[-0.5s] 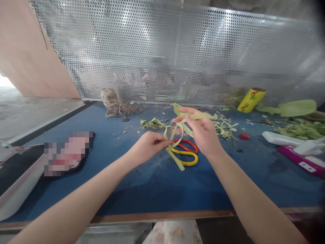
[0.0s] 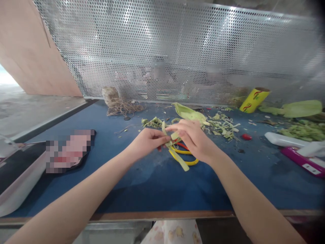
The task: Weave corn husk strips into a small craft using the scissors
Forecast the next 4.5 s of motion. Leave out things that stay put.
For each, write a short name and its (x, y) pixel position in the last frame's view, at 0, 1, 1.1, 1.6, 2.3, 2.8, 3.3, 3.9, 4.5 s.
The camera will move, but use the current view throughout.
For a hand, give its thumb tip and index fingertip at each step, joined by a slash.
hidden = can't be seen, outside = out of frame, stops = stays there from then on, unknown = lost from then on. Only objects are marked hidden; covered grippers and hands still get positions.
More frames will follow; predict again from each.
pale green woven corn husk strips: (171, 140) (170, 138) (170, 138) (170, 139) (168, 140) (165, 141) (165, 140) (168, 134) (171, 136)
left hand: (172, 140)/(168, 147) (169, 145)/(176, 143) (170, 144)/(175, 143) (170, 144)/(172, 146) (167, 144)/(169, 144) (164, 144)/(168, 145) (165, 146)/(168, 146) (169, 142)/(170, 134) (168, 141)/(158, 127)
right hand: (177, 132)/(167, 130) (175, 137)/(174, 138) (176, 138)/(176, 139) (175, 139)/(177, 143) (174, 138)/(172, 139) (170, 141)/(170, 145) (170, 141)/(170, 145) (171, 139)/(173, 134) (170, 143)/(173, 139)

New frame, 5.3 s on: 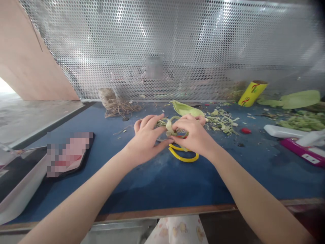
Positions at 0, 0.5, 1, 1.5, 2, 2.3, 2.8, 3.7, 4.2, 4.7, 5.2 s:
pale green woven corn husk strips: (170, 131) (169, 132) (166, 134) (164, 133) (163, 133) (161, 124) (161, 127) (163, 131) (167, 132) (167, 130) (169, 131)
left hand: (169, 141)/(169, 131) (162, 139)/(163, 137) (168, 137)/(165, 138) (167, 138)/(170, 134) (169, 139)/(169, 130) (164, 126)/(163, 115) (167, 130)/(161, 115) (161, 124)/(163, 117) (156, 118)/(161, 112) (164, 136)/(165, 135) (169, 139)/(166, 129)
right hand: (171, 136)/(175, 136) (171, 133)/(173, 133) (176, 127)/(171, 127) (175, 132)/(172, 131) (177, 129)/(177, 130) (178, 120)/(185, 108) (168, 136)/(166, 144) (158, 140)/(161, 132) (160, 134)/(161, 139) (167, 129)/(169, 132) (172, 121)/(164, 132)

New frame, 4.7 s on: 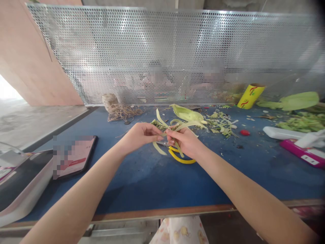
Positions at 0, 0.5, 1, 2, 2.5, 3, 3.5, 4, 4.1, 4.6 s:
left hand: (164, 138)/(165, 137) (168, 140)/(166, 132) (169, 138)/(168, 130) (171, 136)/(168, 135) (170, 134)/(165, 134) (168, 132)/(168, 130) (170, 137)/(167, 125) (167, 132)/(167, 128) (168, 133)/(166, 133) (169, 136)/(168, 137)
right hand: (166, 131)/(169, 134) (171, 123)/(164, 134) (170, 128)/(175, 148) (172, 126)/(173, 138) (171, 126)/(173, 138) (175, 122)/(171, 131) (169, 132)/(171, 132) (168, 135)/(169, 137) (164, 141)/(164, 143) (162, 141)/(161, 147)

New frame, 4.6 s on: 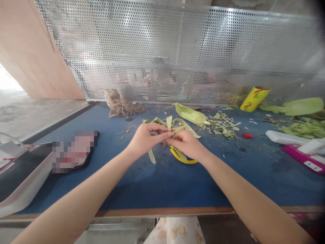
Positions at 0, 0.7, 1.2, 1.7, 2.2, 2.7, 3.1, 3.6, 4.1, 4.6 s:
pale green woven corn husk strips: (171, 132) (170, 132) (167, 130) (166, 128) (166, 131) (166, 128) (164, 129) (166, 134) (166, 132) (171, 131)
left hand: (173, 135)/(171, 136) (173, 134)/(168, 132) (170, 135)/(167, 128) (169, 131)/(168, 131) (166, 129)/(165, 132) (167, 127)/(167, 127) (167, 129)/(166, 133) (172, 129)/(170, 130) (168, 128)/(161, 131) (176, 135)/(170, 130)
right hand: (165, 139)/(163, 146) (177, 123)/(167, 133) (173, 127)/(167, 126) (166, 138)/(170, 139) (173, 135)/(175, 139) (173, 133)/(173, 136) (173, 135)/(175, 140) (168, 137)/(167, 134) (168, 134)/(168, 134) (174, 126)/(172, 127)

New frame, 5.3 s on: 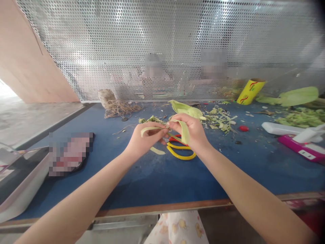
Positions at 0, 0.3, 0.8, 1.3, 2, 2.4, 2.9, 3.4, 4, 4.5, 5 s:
pale green woven corn husk strips: (168, 127) (166, 126) (167, 127) (163, 124) (160, 125) (162, 125) (163, 126) (163, 129) (157, 123) (161, 128) (164, 132)
left hand: (168, 131)/(167, 132) (165, 128)/(168, 126) (164, 138)/(170, 122) (163, 124)/(168, 122) (162, 124)/(164, 126) (164, 127)/(166, 127) (165, 131)/(167, 131) (166, 138)/(168, 135) (159, 127)/(159, 128) (164, 136)/(164, 137) (166, 140)/(166, 142)
right hand: (168, 124)/(171, 127) (170, 122)/(171, 125) (173, 121)/(172, 123) (168, 123)/(167, 126) (165, 139)/(160, 136) (170, 126)/(169, 125) (169, 127)/(169, 127) (168, 127)/(168, 131) (173, 126)/(166, 136) (169, 136)/(167, 130) (169, 133)/(170, 135)

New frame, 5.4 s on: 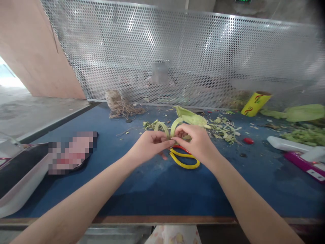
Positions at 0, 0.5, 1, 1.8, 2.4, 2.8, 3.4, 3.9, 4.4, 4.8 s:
pale green woven corn husk strips: (170, 135) (169, 138) (174, 143) (172, 146) (173, 146) (172, 145) (172, 144) (177, 136) (175, 137) (177, 135)
left hand: (176, 144)/(172, 149) (179, 149)/(174, 153) (179, 150)/(176, 158) (176, 148)/(176, 155) (173, 153)/(183, 153) (171, 152)/(176, 151) (170, 150)/(174, 150) (173, 146)/(174, 137) (174, 148)/(173, 139) (173, 147)/(160, 131)
right hand: (174, 138)/(177, 139) (174, 145)/(173, 144) (174, 140)/(175, 135) (181, 144)/(170, 145) (177, 148)/(179, 150) (178, 146)/(178, 145) (177, 146)/(177, 146) (181, 139)/(182, 123) (175, 145)/(173, 136) (171, 146)/(169, 139)

